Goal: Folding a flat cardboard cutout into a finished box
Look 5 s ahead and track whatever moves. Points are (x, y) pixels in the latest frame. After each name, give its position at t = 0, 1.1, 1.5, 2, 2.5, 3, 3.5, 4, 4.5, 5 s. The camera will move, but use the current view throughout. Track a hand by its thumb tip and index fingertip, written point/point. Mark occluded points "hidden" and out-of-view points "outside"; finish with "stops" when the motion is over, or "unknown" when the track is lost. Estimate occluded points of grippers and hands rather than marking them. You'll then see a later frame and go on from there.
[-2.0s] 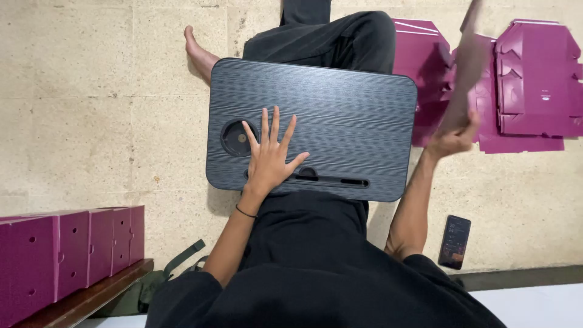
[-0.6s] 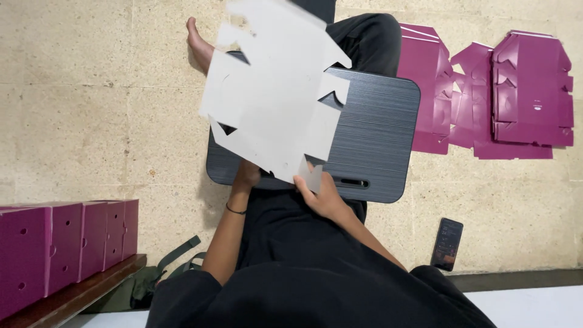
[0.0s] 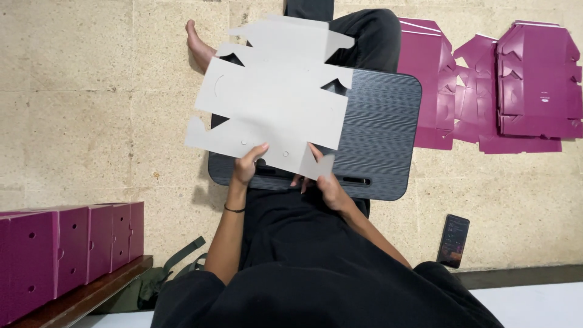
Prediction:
magenta and white cardboard box cutout: (276, 98) (285, 99) (261, 100) (251, 134) (351, 134) (357, 114) (359, 115) (361, 115) (348, 114) (350, 119)
left hand: (270, 156)/(269, 147) (252, 168)/(254, 160) (225, 159)/(231, 156) (196, 168)/(211, 166) (292, 155)/(300, 161) (304, 147)/(311, 154) (310, 157)/(301, 181) (308, 153)/(301, 176) (278, 139)/(278, 158) (280, 142)/(279, 155)
right hand: (322, 178)/(306, 144) (273, 189)/(274, 176) (232, 163)/(240, 167) (237, 174)/(246, 157) (293, 182)/(301, 151) (304, 155)/(312, 153) (302, 150)/(305, 152) (304, 151)/(308, 169) (303, 161)/(312, 165) (303, 163)/(313, 161)

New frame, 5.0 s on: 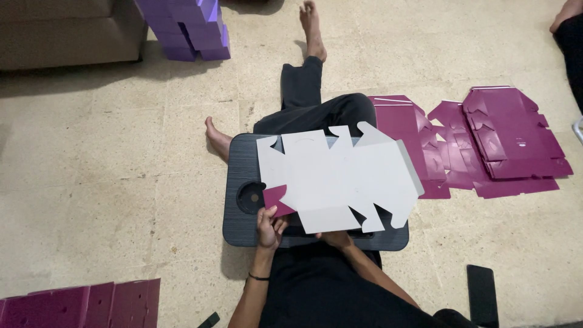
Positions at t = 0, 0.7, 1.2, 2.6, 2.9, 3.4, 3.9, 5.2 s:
left hand: (276, 204)/(276, 217) (300, 209)/(300, 223) (297, 211)/(302, 220) (300, 209)/(305, 219) (298, 208)/(302, 218) (300, 209)/(304, 219) (305, 211)/(302, 223) (277, 214)/(277, 215)
right hand: (299, 223)/(309, 220) (293, 219)/(306, 209) (297, 214)/(301, 217) (320, 205)/(308, 220) (313, 206)/(308, 222) (304, 215)/(308, 209) (306, 215)/(303, 212) (314, 219)/(314, 203)

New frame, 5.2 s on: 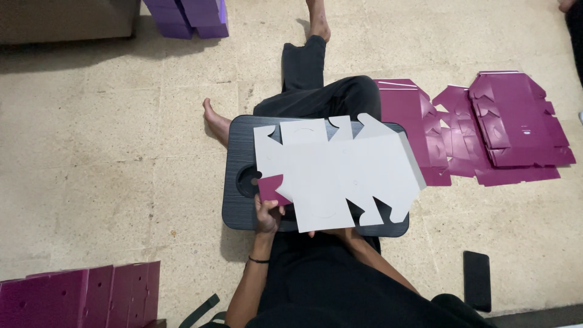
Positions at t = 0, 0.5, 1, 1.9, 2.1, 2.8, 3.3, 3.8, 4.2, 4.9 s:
magenta and white cardboard box cutout: (334, 171) (336, 165) (339, 162) (331, 164) (330, 166) (324, 166) (317, 170) (313, 172) (309, 170) (294, 166)
left hand: (276, 201)/(277, 202) (282, 207)/(283, 201) (301, 199)/(300, 213) (290, 191)/(299, 212) (288, 190)/(294, 213) (295, 193)/(298, 210) (303, 198)/(305, 211) (300, 198)/(300, 210) (292, 195)/(294, 210) (275, 191)/(277, 199)
right hand: (313, 206)/(314, 189) (313, 204)/(307, 191) (303, 194)/(302, 205) (310, 190)/(303, 210) (318, 188)/(307, 207) (322, 187)/(315, 204) (298, 198)/(307, 205) (299, 207)/(300, 202) (309, 208)/(302, 190) (319, 206)/(309, 207)

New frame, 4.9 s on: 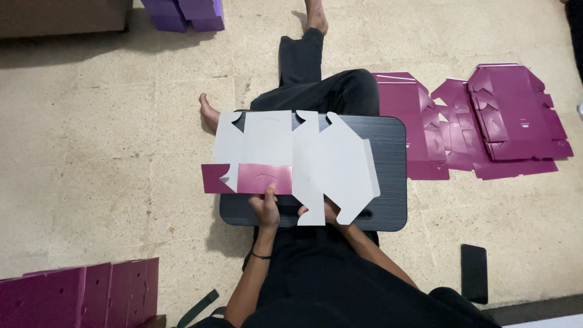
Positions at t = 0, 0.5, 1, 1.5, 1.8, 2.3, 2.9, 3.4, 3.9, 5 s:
magenta and white cardboard box cutout: (291, 160) (288, 154) (281, 154) (281, 156) (276, 158) (278, 158) (283, 161) (281, 161) (278, 157) (277, 155)
left hand: (273, 186)/(274, 194) (277, 191)/(276, 195) (298, 187)/(293, 187) (308, 197)/(296, 190) (298, 193)/(288, 183) (305, 202)/(299, 190) (312, 209)/(306, 196) (305, 203)/(295, 194) (304, 202)/(299, 199) (304, 201)/(296, 189)
right hand: (317, 200)/(307, 202) (297, 188)/(302, 207) (305, 183)/(304, 206) (310, 180)/(304, 204) (313, 179)/(302, 198) (303, 186)/(304, 201) (298, 195)/(300, 203) (303, 192)/(305, 207) (300, 192)/(304, 206) (305, 186)/(309, 200)

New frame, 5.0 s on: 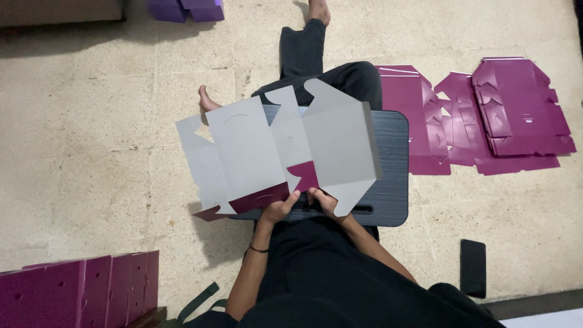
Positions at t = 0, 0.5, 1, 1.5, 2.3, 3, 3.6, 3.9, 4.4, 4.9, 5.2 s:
left hand: (304, 195)/(296, 183) (311, 204)/(307, 195) (309, 200)/(302, 186) (310, 196)/(298, 180) (309, 196)/(297, 179) (311, 194)/(299, 180) (309, 193)/(298, 177) (306, 191)/(294, 176) stops

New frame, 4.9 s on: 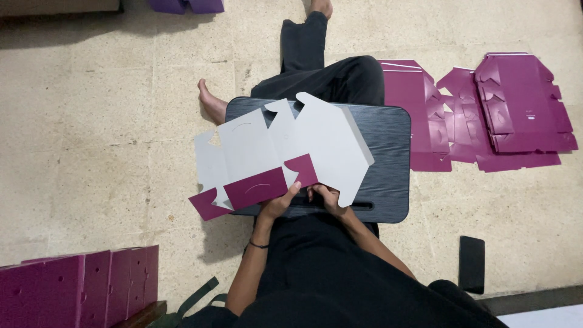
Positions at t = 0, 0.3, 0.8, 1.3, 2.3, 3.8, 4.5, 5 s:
left hand: (306, 186)/(292, 170) (305, 186)/(293, 170) (305, 186)/(293, 172) (303, 185)/(293, 170) (305, 184)/(292, 169) (305, 185)/(294, 170) (306, 187)/(295, 172) (298, 182)/(302, 190)

